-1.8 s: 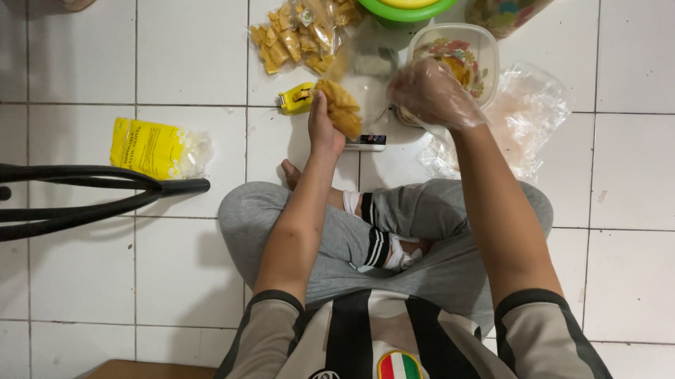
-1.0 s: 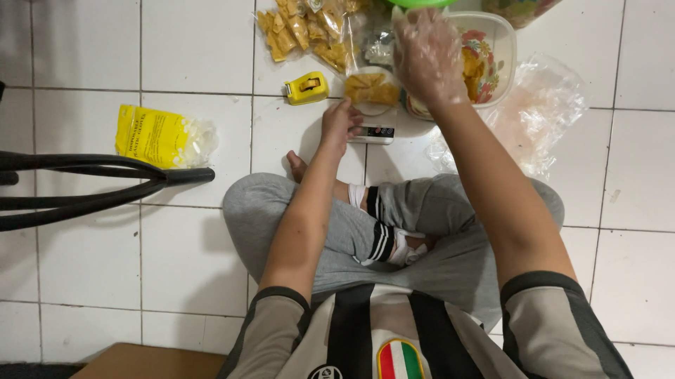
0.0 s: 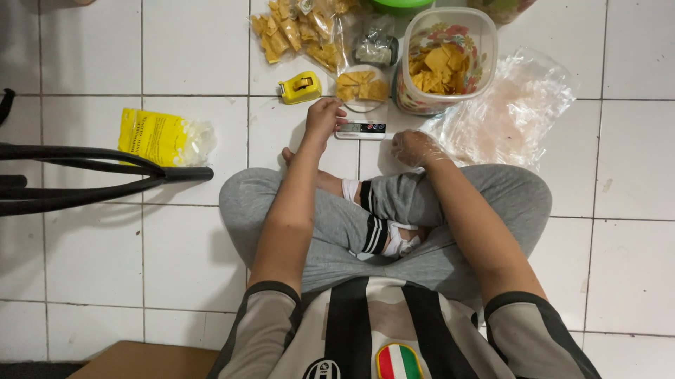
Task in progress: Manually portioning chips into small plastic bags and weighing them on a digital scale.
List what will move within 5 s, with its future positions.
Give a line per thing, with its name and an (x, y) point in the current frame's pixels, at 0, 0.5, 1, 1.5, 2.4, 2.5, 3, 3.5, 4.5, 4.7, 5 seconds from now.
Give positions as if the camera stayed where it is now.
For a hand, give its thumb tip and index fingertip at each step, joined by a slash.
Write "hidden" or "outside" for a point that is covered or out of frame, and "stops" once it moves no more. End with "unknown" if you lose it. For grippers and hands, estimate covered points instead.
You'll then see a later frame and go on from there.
clear plastic bag of chips: (362, 80) (357, 83) (347, 82) (324, 66) (364, 112) (366, 115) (371, 115) (377, 95) (376, 110) stops
left hand: (339, 102)/(340, 103) (339, 103)/(340, 102) (343, 104)/(341, 104) (310, 82)/(323, 85) (335, 95)/(340, 87) (338, 96)/(344, 88) (342, 98)/(350, 91) (357, 105)/(359, 93) (360, 107)/(361, 99) (352, 99)/(360, 101) (354, 97)/(368, 102)
right hand: (398, 154)/(395, 147) (367, 122)/(372, 91) (363, 78)/(395, 58) (330, 109)/(336, 112) (384, 127)/(377, 122) (382, 126)/(376, 124) (375, 128)/(371, 117) (389, 108)/(388, 90) (375, 105)/(371, 89) (368, 114)/(371, 96) (372, 113)/(381, 98)

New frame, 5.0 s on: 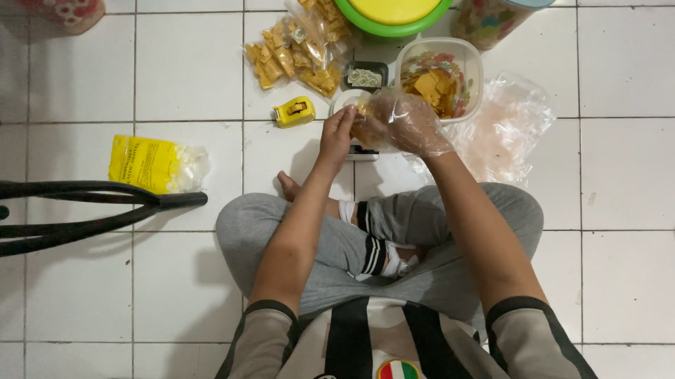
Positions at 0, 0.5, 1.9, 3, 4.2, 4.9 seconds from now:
clear plastic bag of chips: (371, 120) (372, 124) (338, 107) (347, 110) (359, 116) (366, 115)
left hand: (350, 109)/(363, 113) (350, 111)/(362, 110) (329, 113)/(332, 95) (319, 106)/(317, 101) (334, 122)/(332, 115) (340, 135)/(340, 132)
right hand: (368, 122)/(376, 108) (374, 107)/(376, 108) (375, 97)/(375, 95) (389, 82)/(386, 80) (372, 85)/(366, 79) (386, 159)/(383, 147)

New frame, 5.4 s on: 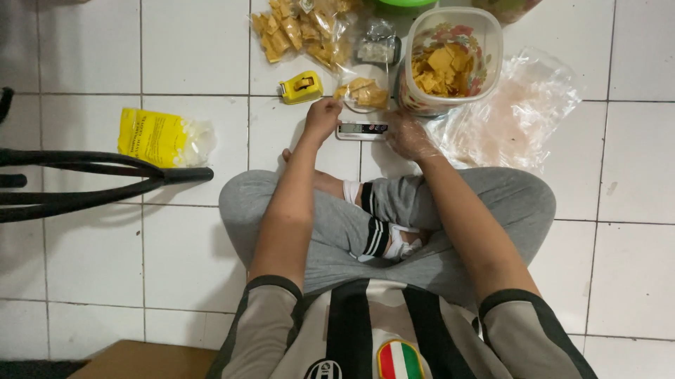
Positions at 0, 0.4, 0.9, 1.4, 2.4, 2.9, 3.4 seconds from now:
left hand: (341, 105)/(340, 104) (338, 107)/(339, 103) (335, 103)/(329, 96) (336, 102)/(329, 97) (328, 78)/(338, 77) (322, 77)/(343, 80) (318, 76)/(342, 76)
right hand: (386, 136)/(383, 116) (389, 134)/(387, 116) (373, 104)/(393, 78) (369, 80)/(371, 81) (392, 89)/(394, 90) (405, 88)/(411, 82) (409, 94)/(411, 91)

